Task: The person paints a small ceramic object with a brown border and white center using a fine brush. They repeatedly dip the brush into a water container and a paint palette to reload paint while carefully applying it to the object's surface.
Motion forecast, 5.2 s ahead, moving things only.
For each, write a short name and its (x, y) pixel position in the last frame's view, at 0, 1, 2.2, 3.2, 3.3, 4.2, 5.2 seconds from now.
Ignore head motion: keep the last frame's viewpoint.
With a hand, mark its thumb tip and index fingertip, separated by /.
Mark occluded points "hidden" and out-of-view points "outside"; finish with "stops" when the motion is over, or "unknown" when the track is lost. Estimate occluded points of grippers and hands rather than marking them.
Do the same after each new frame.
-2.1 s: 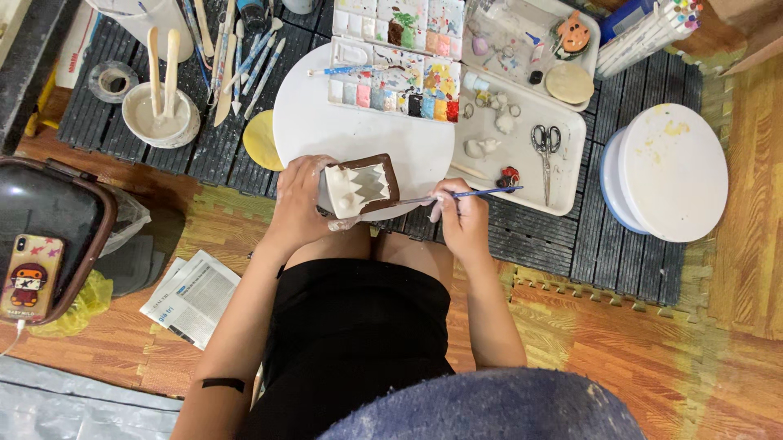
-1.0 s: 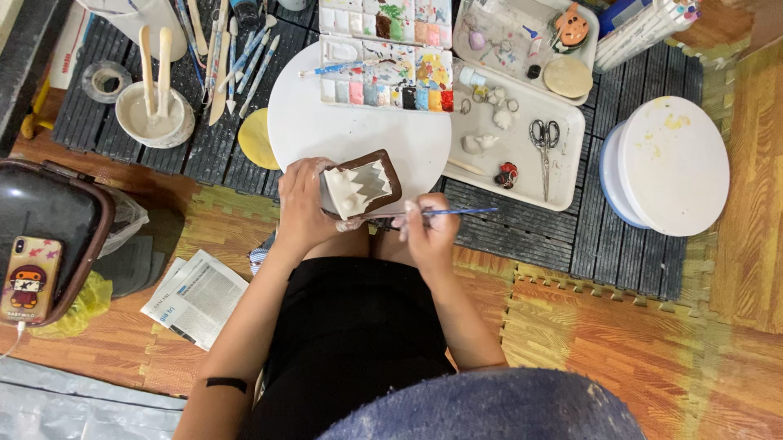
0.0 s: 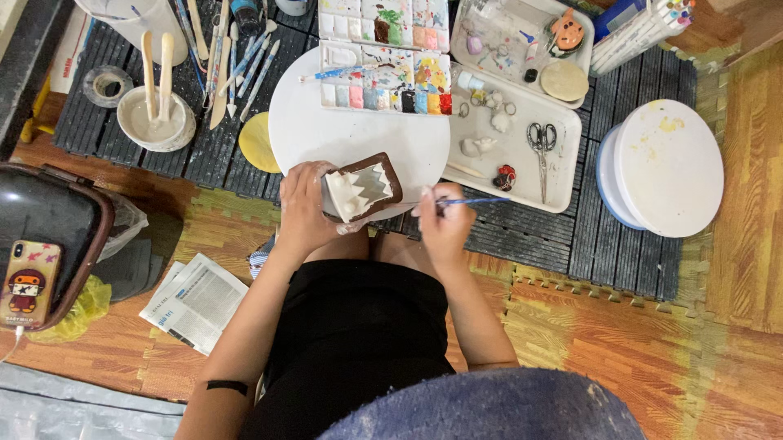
brown and white ceramic piece with jagged teeth: (361, 188) (370, 194) (377, 185) stops
fine blue-handled paintbrush: (450, 202) (425, 49) (466, 202) (434, 222) (432, 223) (453, 163) (450, 180)
left hand: (361, 223)/(332, 166) (359, 225)/(335, 184) (376, 216)/(356, 132) (370, 226)/(343, 143) (371, 226)/(344, 143) (372, 226)/(347, 147) (371, 224)/(346, 149)
right hand: (425, 188)/(427, 197) (418, 39)/(420, 34) (452, 197)/(449, 199) (421, 200)/(422, 198) (419, 201)/(421, 198) (434, 164)/(426, 171) (433, 171)/(426, 169)

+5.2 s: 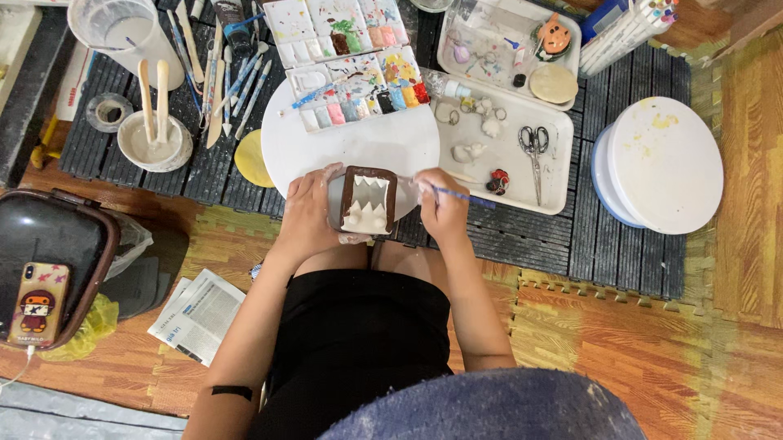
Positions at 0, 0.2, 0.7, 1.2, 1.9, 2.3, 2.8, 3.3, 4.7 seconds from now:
fine blue-handled paintbrush: (444, 191) (437, 215) (441, 205) (432, 161) (422, 162) (434, 165) (466, 165) (461, 151) (467, 215)
left hand: (367, 238)/(339, 164) (365, 237)/(339, 164) (365, 237)/(340, 166) (367, 240)/(339, 167) (368, 239)/(340, 164) (367, 237)/(338, 163) (367, 239)/(339, 164) (369, 238)/(339, 163) (367, 242)/(350, 186)
right hand: (426, 183)/(419, 181) (423, 206)/(417, 203) (427, 194)/(419, 191) (413, 160)/(405, 162) (400, 164)/(393, 165) (416, 167)/(408, 167) (445, 163)/(438, 165) (447, 148)/(440, 151) (442, 205)/(449, 204)

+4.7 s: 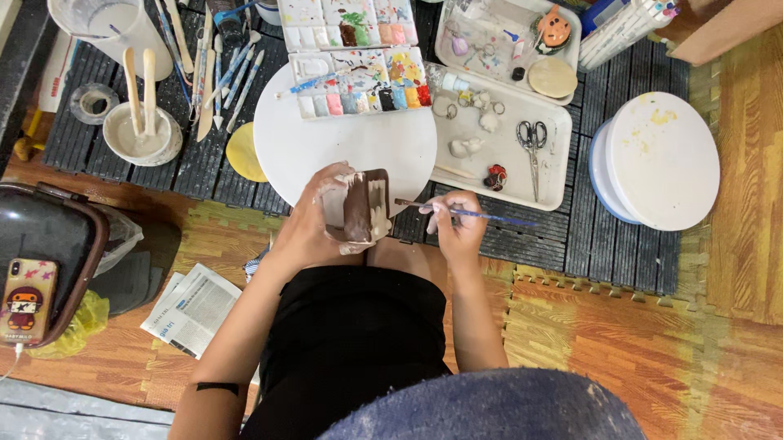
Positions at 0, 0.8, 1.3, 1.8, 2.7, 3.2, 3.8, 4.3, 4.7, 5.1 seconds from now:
fine blue-handled paintbrush: (462, 213) (436, 205) (446, 233) (400, 206) (392, 223) (419, 174) (406, 216) (402, 252) (388, 275) (385, 278)
left hand: (363, 240)/(345, 184) (359, 242)/(338, 166) stops
right hand: (438, 203)/(445, 202) (413, 199)/(412, 199) (410, 221)/(408, 219) (375, 189)/(375, 186) (366, 210)/(371, 214) (394, 177)/(387, 185) (387, 217)/(387, 225) (379, 238)/(383, 243) (358, 249)/(357, 246) (355, 258)/(360, 256)

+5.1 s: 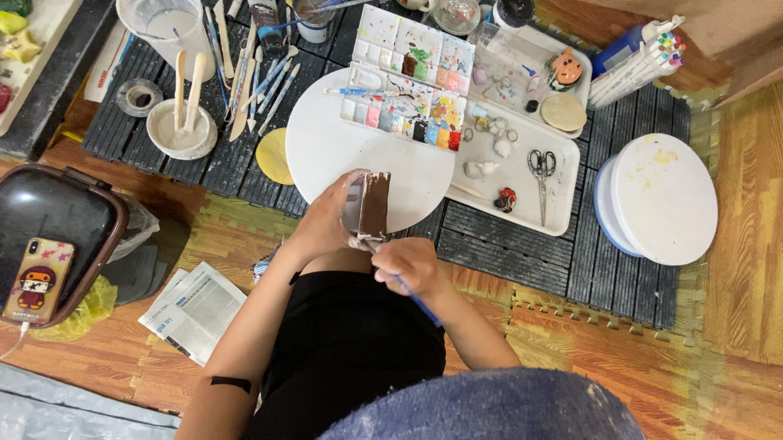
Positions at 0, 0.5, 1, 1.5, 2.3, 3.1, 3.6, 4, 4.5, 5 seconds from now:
fine blue-handled paintbrush: (403, 284) (429, 245) (448, 238) (429, 231) (450, 218) (425, 272) (457, 204) (460, 212) (475, 207) (469, 198)
left hand: (376, 243)/(366, 171) (376, 237)/(367, 169) (378, 245)/(365, 171) (380, 244)/(366, 171) (374, 250)/(361, 182) (380, 234)/(370, 190) (369, 234)/(371, 186) (371, 229)/(371, 188) (370, 230)/(370, 188) (375, 228)/(353, 161)
right hand: (375, 263)/(380, 261) (401, 230)/(404, 236) (418, 227)/(413, 232) (404, 224)/(403, 230) (428, 202)/(424, 199) (409, 237)/(406, 240) (435, 197)/(423, 202) (440, 202)/(428, 205) (452, 201)/(439, 203) (453, 189)/(446, 183)

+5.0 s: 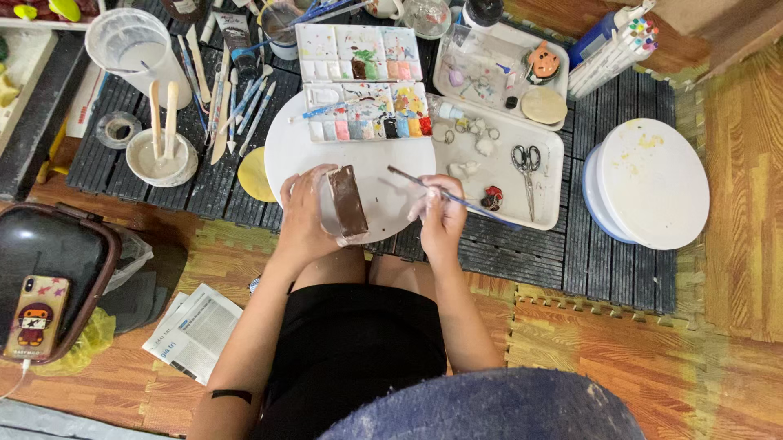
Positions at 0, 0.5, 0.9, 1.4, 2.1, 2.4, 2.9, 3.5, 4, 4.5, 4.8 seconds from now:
fine blue-handled paintbrush: (451, 198) (438, 204) (434, 207) (435, 206) (435, 208) (446, 176) (405, 70) (389, 74) (433, 183) (412, 238) (435, 235)
left hand: (361, 236)/(331, 171) (352, 236)/(312, 162) (357, 233)/(298, 155) (342, 238)/(292, 160) (355, 233)/(291, 162) (333, 247)/(256, 177) (346, 241)/(287, 170) (346, 243)/(284, 175) (346, 240)/(284, 174) (357, 236)/(309, 174) (357, 240)/(308, 179)
right hand: (435, 191)/(428, 185) (426, 197)/(418, 191) (418, 197)/(412, 193) (420, 197)/(414, 192) (421, 199)/(418, 191) (435, 171)/(431, 161) (389, 72)/(393, 67) (373, 76)/(374, 68) (423, 176)/(426, 174) (394, 233)/(394, 231) (416, 227)/(414, 226)

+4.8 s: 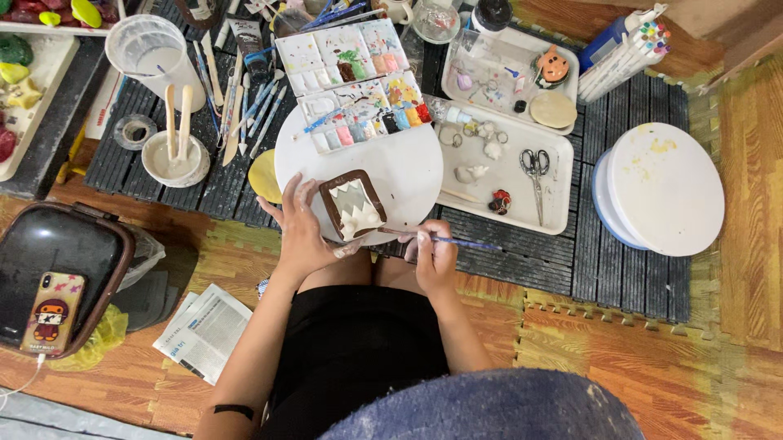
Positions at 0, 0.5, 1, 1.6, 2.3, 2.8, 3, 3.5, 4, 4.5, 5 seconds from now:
fine blue-handled paintbrush: (439, 240) (437, 243) (424, 239) (447, 229) (448, 233) (441, 247) (429, 252) (412, 262) (427, 228) (396, 187) (396, 184)
right hand: (420, 231)/(418, 229) (418, 238)/(416, 236) (413, 234)/(412, 234) (429, 224)/(425, 225) (433, 228)/(430, 226) (425, 242)/(421, 238) (409, 242)/(407, 236) (396, 249)/(396, 243) (404, 223)/(399, 220) (381, 194)/(375, 197) (381, 192)/(377, 196)

